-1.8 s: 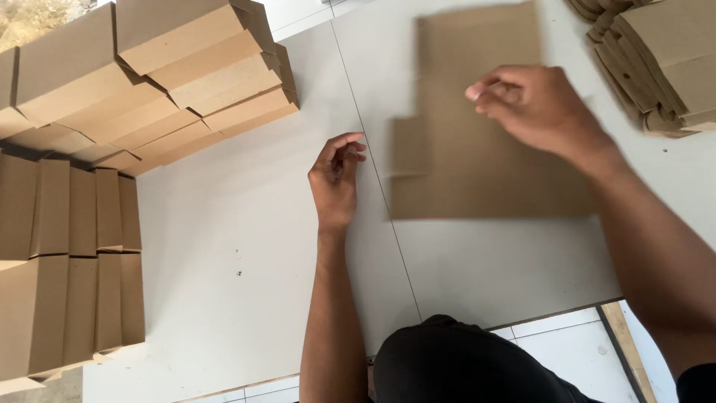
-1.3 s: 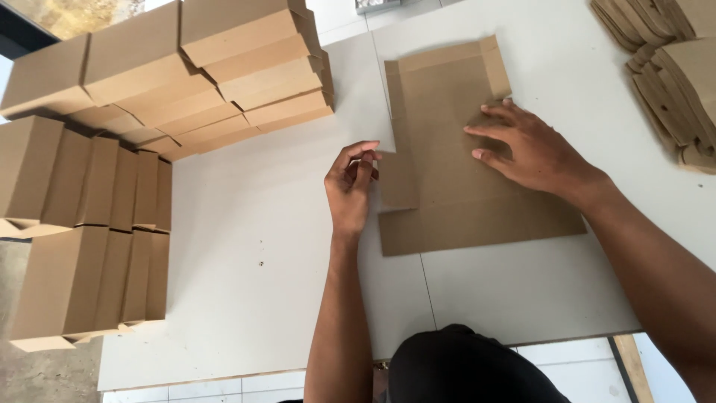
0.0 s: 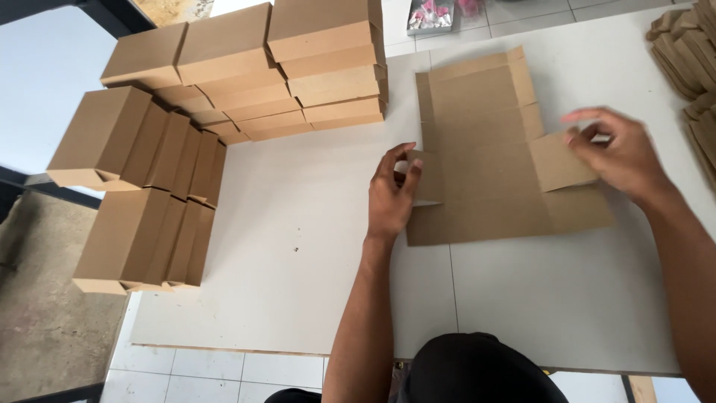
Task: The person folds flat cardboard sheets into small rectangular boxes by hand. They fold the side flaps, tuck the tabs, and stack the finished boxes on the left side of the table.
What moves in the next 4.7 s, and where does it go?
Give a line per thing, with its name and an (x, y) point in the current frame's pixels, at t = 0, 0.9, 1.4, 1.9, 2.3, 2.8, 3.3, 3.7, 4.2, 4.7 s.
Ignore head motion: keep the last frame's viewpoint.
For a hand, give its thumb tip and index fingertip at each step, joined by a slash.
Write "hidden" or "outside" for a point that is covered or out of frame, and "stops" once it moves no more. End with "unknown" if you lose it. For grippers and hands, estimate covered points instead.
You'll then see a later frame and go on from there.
left hand: (417, 163)/(414, 148) (428, 153)/(370, 121) (426, 156)/(372, 125) (441, 158)/(394, 120) (447, 159)/(404, 118) (447, 161)/(406, 120) (446, 160)/(409, 119) (435, 162)/(395, 125) (393, 184)/(369, 125) (388, 183)/(367, 130)
right hand: (569, 139)/(564, 123) (538, 152)/(552, 106) (533, 159)/(541, 121) (532, 157)/(540, 117) (532, 158)/(539, 120) (531, 156)/(539, 120) (531, 156)/(538, 119) (531, 160)/(538, 121) (531, 156)/(539, 117) (550, 121)/(570, 73)

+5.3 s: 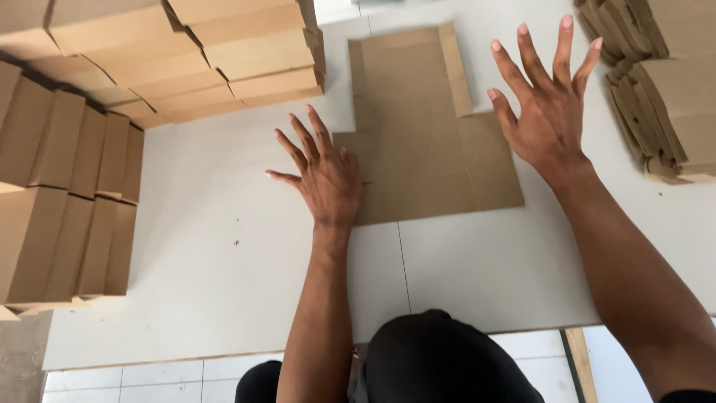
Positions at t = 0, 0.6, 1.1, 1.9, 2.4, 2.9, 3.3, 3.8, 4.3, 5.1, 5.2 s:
brown cardboard box blank: (417, 127) (417, 127) (417, 127) (417, 127) (414, 138) (404, 137) (401, 139) (393, 133) (396, 129) (404, 135) (404, 138)
left hand: (339, 159)/(309, 110) (351, 135)/(304, 99) (386, 137)/(327, 92) (361, 159)/(336, 131) (353, 151)/(358, 125) (348, 161)/(350, 126) (350, 161)/(356, 146) (312, 135)/(326, 129) (391, 187)/(382, 149) (363, 155)/(370, 145) (366, 157)/(374, 146)
right hand: (492, 85)/(492, 45) (490, 91)/(501, 46) (458, 118)/(518, 37) (469, 133)/(484, 97) (461, 153)/(473, 125) (405, 212)/(402, 170) (410, 235)/(398, 206) (424, 166)/(421, 140) (421, 171)/(420, 149) (416, 190)/(420, 156) (417, 193)/(421, 154)

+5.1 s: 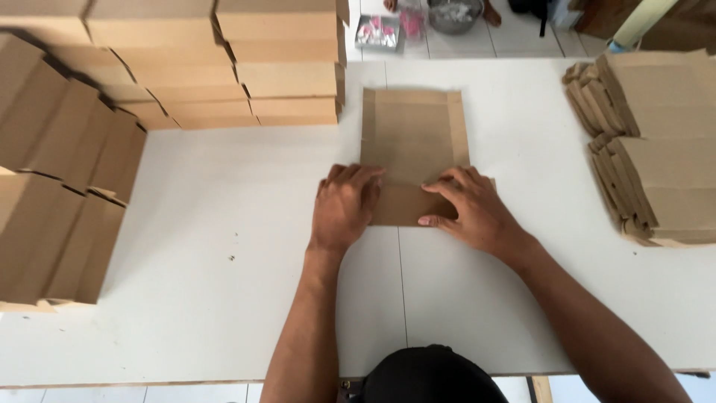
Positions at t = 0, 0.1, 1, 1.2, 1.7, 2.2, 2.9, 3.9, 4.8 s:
brown cardboard box blank: (415, 170) (415, 173) (414, 161) (415, 161) (422, 212) (405, 206) (416, 202) (421, 222) (423, 225)
left hand: (375, 183)/(382, 175) (378, 186)/(387, 176) (370, 186)/(377, 171) (371, 184)/(377, 163) (365, 186)/(351, 172) (393, 187)/(378, 178) (420, 214)/(419, 197) (381, 188)/(376, 150) (416, 202)/(426, 181)
right hand: (421, 223)/(426, 191) (421, 226)/(427, 190) (424, 214)/(418, 202) (435, 201)/(428, 183) (469, 169)/(481, 155) (429, 190)/(431, 166) (429, 213)/(428, 207) (439, 177)/(455, 152) (424, 200)/(430, 191)

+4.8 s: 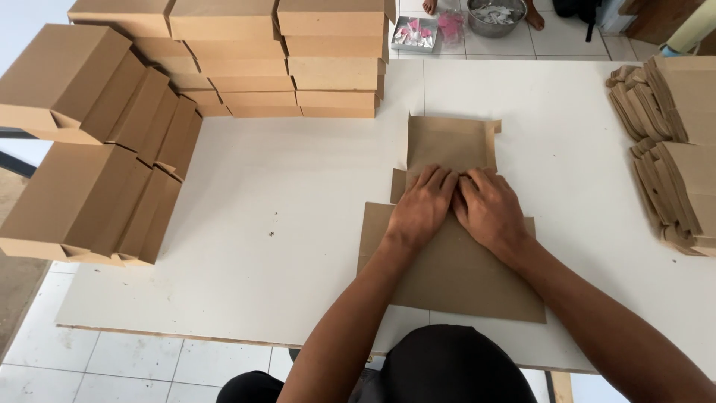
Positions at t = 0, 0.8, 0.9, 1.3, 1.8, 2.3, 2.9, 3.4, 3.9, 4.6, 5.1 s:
brown cardboard box blank: (452, 216) (465, 229) (465, 230) (469, 232) (461, 234) (458, 233) (456, 223) (457, 225) (456, 227) (458, 221) (460, 207)
left hand: (446, 194)/(457, 174) (455, 154)/(477, 138) (469, 155)/(475, 122) (460, 162)/(458, 148) (438, 176)/(433, 145) (429, 173)/(419, 157) (433, 176)/(399, 149) (453, 186)/(436, 164) (453, 194)/(450, 189) (416, 225)/(404, 166) (436, 199)/(422, 182)
right hand: (454, 193)/(460, 185) (478, 172)/(482, 158) (480, 172)/(482, 159) (483, 168)/(479, 151) (478, 172)/(474, 145) (504, 173)/(501, 170) (471, 186)/(510, 158) (462, 188)/(463, 157) (461, 197)/(466, 189) (479, 204)/(504, 167) (462, 196)/(477, 184)

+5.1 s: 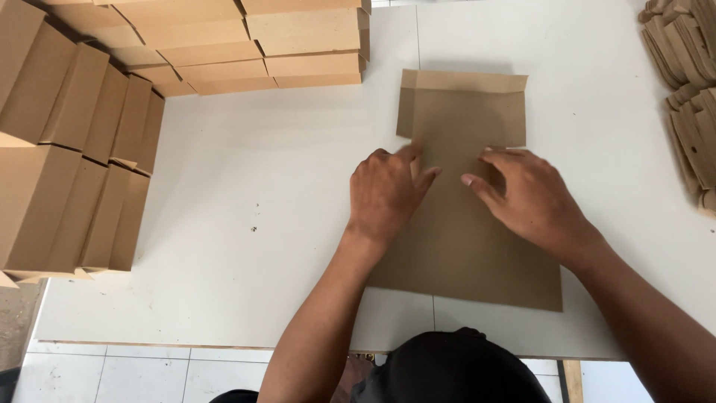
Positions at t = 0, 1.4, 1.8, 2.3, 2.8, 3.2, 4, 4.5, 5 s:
brown cardboard box blank: (461, 188) (460, 138) (463, 137) (463, 135) (462, 134) (462, 134) (457, 127) (456, 114) (455, 117)
left hand: (434, 181)/(417, 161) (392, 158)/(374, 137) (390, 125)/(387, 109) (439, 176)/(449, 160) (456, 218)/(451, 156) (455, 221)/(436, 203) (432, 234)/(437, 169) (423, 193)/(419, 141) (392, 166)/(396, 134)
right hand: (463, 176)/(481, 159) (471, 158)/(496, 104) (537, 131)/(570, 95) (572, 98)/(577, 78) (477, 227)/(464, 165) (479, 228)/(483, 195) (476, 224)/(474, 162) (491, 177)/(488, 184) (430, 208)/(414, 167)

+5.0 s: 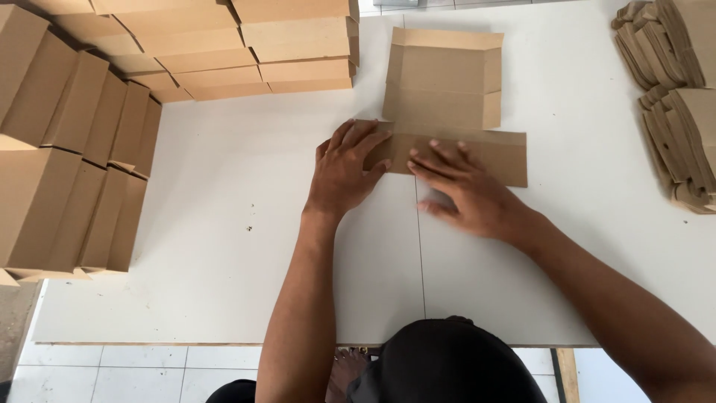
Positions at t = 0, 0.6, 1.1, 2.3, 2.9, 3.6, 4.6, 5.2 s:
brown cardboard box blank: (443, 118) (447, 121) (447, 129) (452, 144) stops
left hand: (385, 166)/(388, 135) (396, 170)/(390, 128) (367, 131)/(374, 162) (411, 157)/(400, 145) (404, 146)/(397, 135) (425, 156)/(410, 120) (418, 145)/(407, 120) (416, 144)/(406, 115)
right hand: (422, 205)/(405, 166) (515, 146)/(530, 165) (561, 98)/(553, 169) (518, 155)/(502, 140) (513, 151)/(522, 135) (513, 149)/(481, 132) (492, 177)/(510, 142) (487, 211)/(466, 185)

